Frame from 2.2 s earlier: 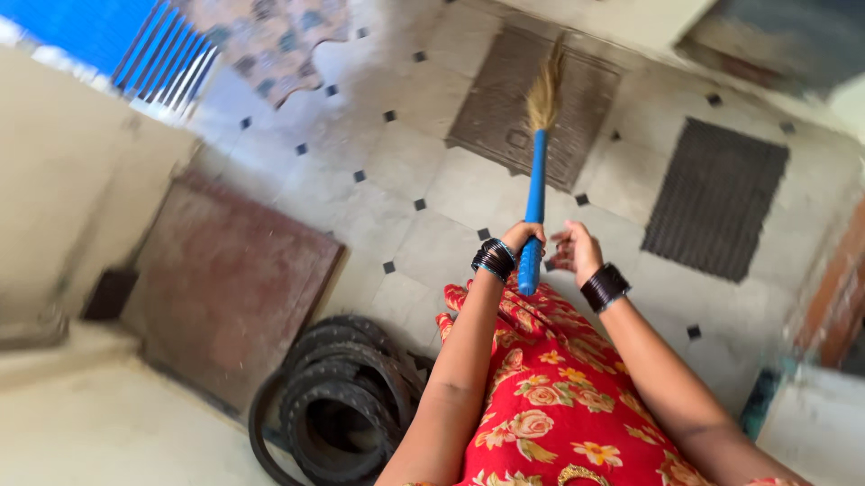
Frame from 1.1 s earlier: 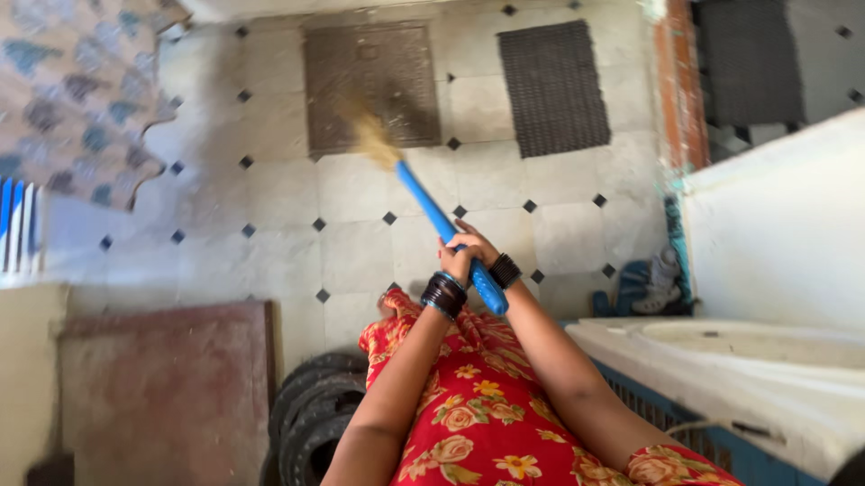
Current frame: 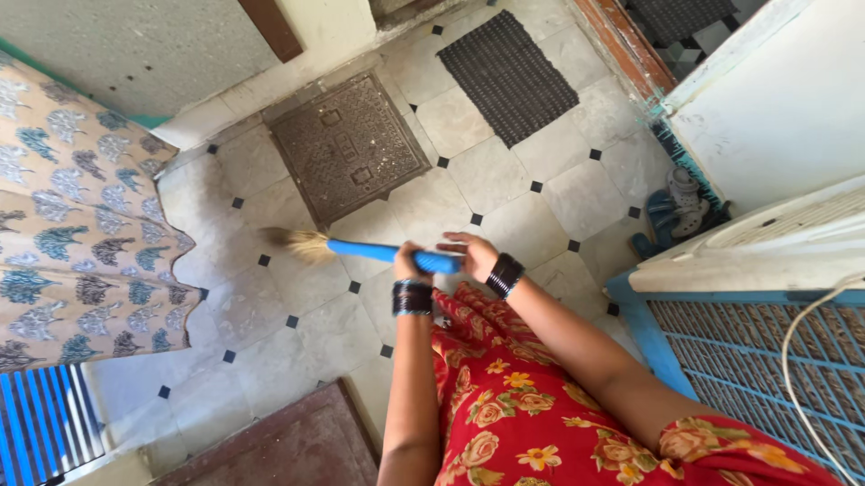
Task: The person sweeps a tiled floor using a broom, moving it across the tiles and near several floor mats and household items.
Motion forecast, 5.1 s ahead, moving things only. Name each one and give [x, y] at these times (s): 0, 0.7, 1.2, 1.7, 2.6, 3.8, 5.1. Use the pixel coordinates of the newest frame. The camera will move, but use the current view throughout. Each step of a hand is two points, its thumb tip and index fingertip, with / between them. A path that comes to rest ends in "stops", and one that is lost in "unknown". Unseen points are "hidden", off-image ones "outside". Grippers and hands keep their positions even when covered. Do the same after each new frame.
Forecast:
grass broom with blue handle: [351, 248] [522, 238] [391, 236] [465, 202] [382, 260] [381, 262] [388, 265]
left hand: [414, 243]/[413, 248] [485, 257]/[494, 261] [408, 259]/[411, 263] [508, 235]/[511, 240] [432, 264]/[432, 254] [420, 280]/[416, 267] [430, 270]/[433, 268]
right hand: [454, 235]/[446, 236] [493, 245]/[498, 257] [454, 238]/[446, 239] [528, 227]/[519, 227] [443, 258]/[431, 264] [419, 262]/[404, 262] [419, 275]/[405, 272]

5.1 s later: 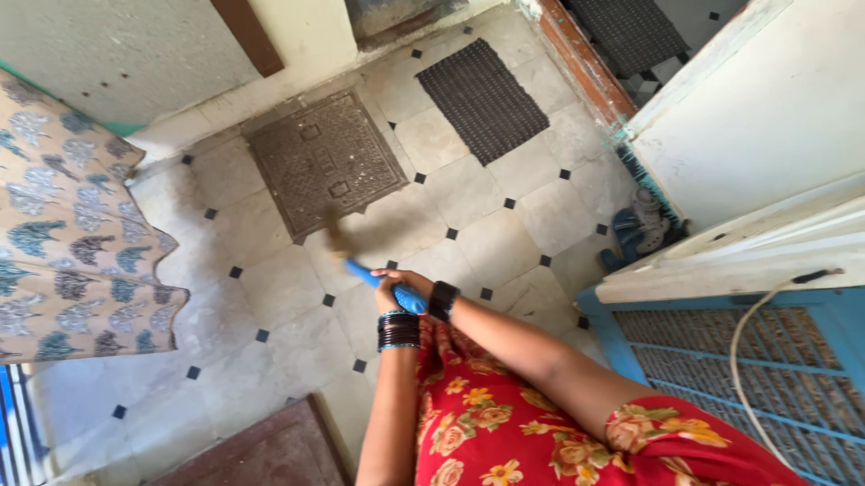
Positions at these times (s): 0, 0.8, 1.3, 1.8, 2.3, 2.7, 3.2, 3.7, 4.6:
grass broom with blue handle: [355, 267] [505, 248] [310, 277] [347, 249] [412, 272] [315, 264] [364, 232] [483, 244] [420, 218]
left hand: [397, 273]/[400, 272] [473, 266]/[476, 270] [356, 288]/[362, 292] [383, 290]/[386, 297] [396, 296]/[402, 299] [324, 288]/[326, 289] [426, 262]/[424, 265] [456, 267]/[461, 271] [453, 266]/[454, 270]
right hand: [385, 277]/[372, 275] [473, 259]/[489, 255] [346, 291]/[336, 288] [371, 288]/[369, 289] [397, 281]/[395, 287] [362, 272]/[359, 272] [455, 244]/[451, 244] [487, 243]/[482, 244] [496, 246]/[490, 246]

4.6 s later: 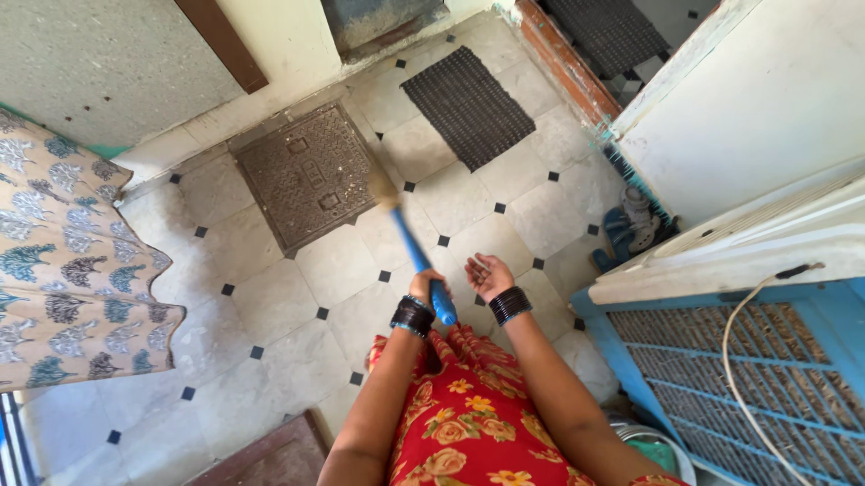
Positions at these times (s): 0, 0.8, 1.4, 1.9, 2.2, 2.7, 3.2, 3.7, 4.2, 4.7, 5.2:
grass broom with blue handle: [403, 228] [304, 243] [328, 222] [340, 242] [235, 240] [269, 214] [345, 201] [269, 158] [336, 121] [240, 171] [248, 169]
left hand: [438, 274]/[440, 279] [313, 262]/[316, 265] [349, 269]/[353, 274] [332, 275]/[337, 277] [273, 265]/[277, 268] [318, 265]/[318, 266] [336, 234]/[339, 240] [319, 185]/[319, 188] [324, 150]/[330, 152] [259, 182]/[260, 186] [291, 205]/[298, 197]
right hand: [481, 253]/[475, 253] [400, 256]/[398, 256] [373, 266]/[370, 264] [359, 267]/[357, 265] [339, 267]/[339, 266] [354, 265]/[351, 263] [362, 218]/[360, 217] [342, 159]/[342, 163] [362, 169]/[363, 162] [327, 164]/[328, 155] [277, 197]/[283, 198]

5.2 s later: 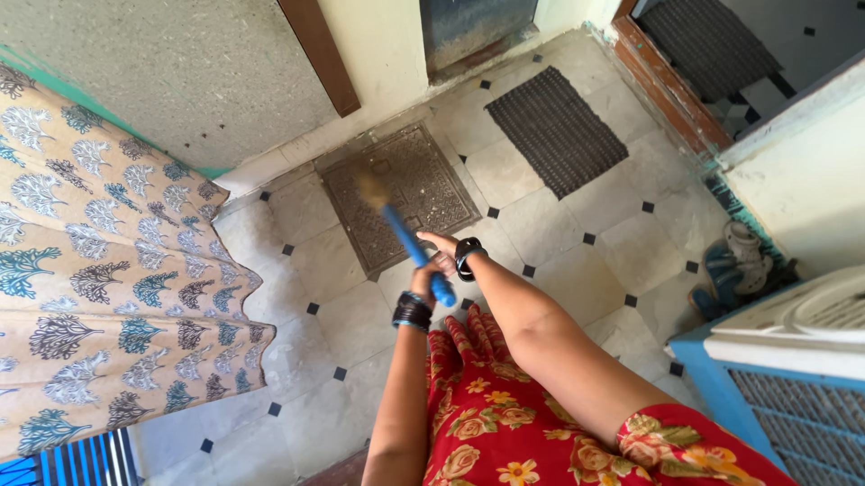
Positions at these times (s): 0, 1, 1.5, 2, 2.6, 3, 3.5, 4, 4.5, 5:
grass broom with blue handle: [397, 225] [354, 284] [474, 263] [376, 325] [496, 275] [518, 312] [428, 355] [592, 316] [480, 340] [515, 299]
left hand: [439, 264]/[444, 255] [397, 323]/[396, 272] [459, 318]/[460, 267] [434, 367]/[421, 313] [502, 339]/[502, 309] [506, 353]/[500, 321] [506, 392]/[508, 355] [561, 374]/[565, 340] [522, 394]/[512, 354] [548, 377]/[546, 332]
right hand: [419, 253]/[422, 251] [390, 295]/[392, 299] [443, 278]/[441, 277] [404, 326]/[407, 341] [488, 300]/[500, 292] [483, 338]/[489, 329] [474, 365]/[471, 355] [545, 333]/[550, 331] [496, 368]/[493, 365] [523, 330]/[518, 330]

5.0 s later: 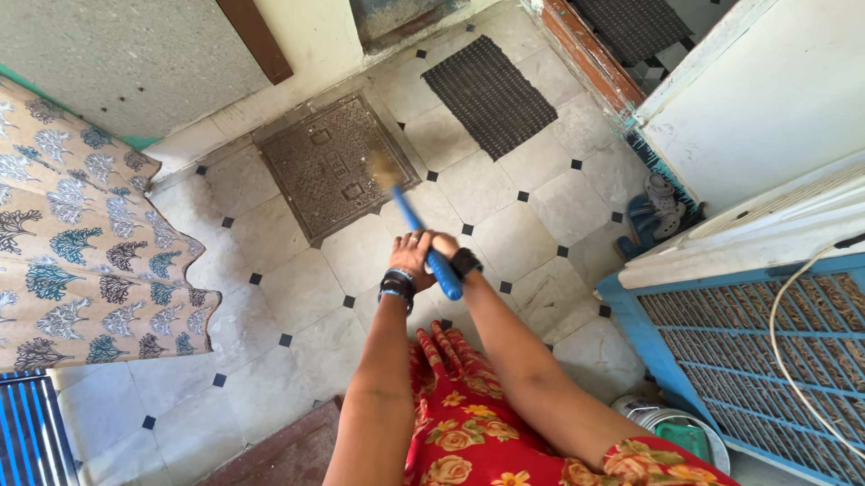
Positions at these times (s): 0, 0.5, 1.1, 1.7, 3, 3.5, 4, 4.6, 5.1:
grass broom with blue handle: [404, 208] [469, 233] [317, 249] [446, 195] [419, 188] [335, 222] [312, 194] [356, 208] [210, 236]
left hand: [435, 275]/[431, 234] [444, 281]/[445, 229] [400, 278]/[401, 241] [436, 267]/[454, 241] [422, 262]/[429, 237] [376, 266]/[365, 240] [378, 247]/[378, 225] [354, 267]/[345, 243] [292, 254]/[281, 228]
right hand: [416, 240]/[413, 242] [428, 240]/[422, 239] [378, 244]/[373, 247] [430, 231]/[425, 235] [407, 229]/[420, 218] [352, 248]/[357, 237] [360, 232]/[360, 217] [327, 244]/[331, 242] [274, 246]/[268, 225]

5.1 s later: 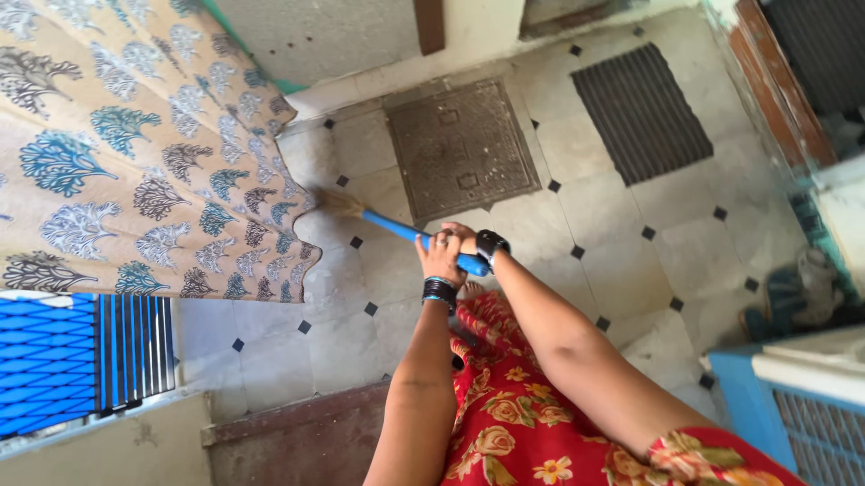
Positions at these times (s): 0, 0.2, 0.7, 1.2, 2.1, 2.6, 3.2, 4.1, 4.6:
grass broom with blue handle: [384, 223] [412, 173] [487, 123] [339, 133] [261, 117] [258, 123] [267, 110] [336, 103] [365, 101]
left hand: [460, 264]/[458, 236] [476, 232]/[480, 210] [466, 181]/[475, 157] [405, 163]/[399, 144] [326, 136]/[300, 107] [307, 128]/[290, 117] [301, 104]/[282, 101] [391, 95]/[378, 117] [418, 102]/[416, 117]
right hand: [435, 245]/[432, 222] [455, 208]/[459, 187] [463, 148]/[460, 151] [384, 144]/[380, 154] [316, 137]/[312, 133] [293, 134]/[296, 136] [294, 124]/[293, 130] [376, 87]/[379, 92] [375, 85]/[382, 91]

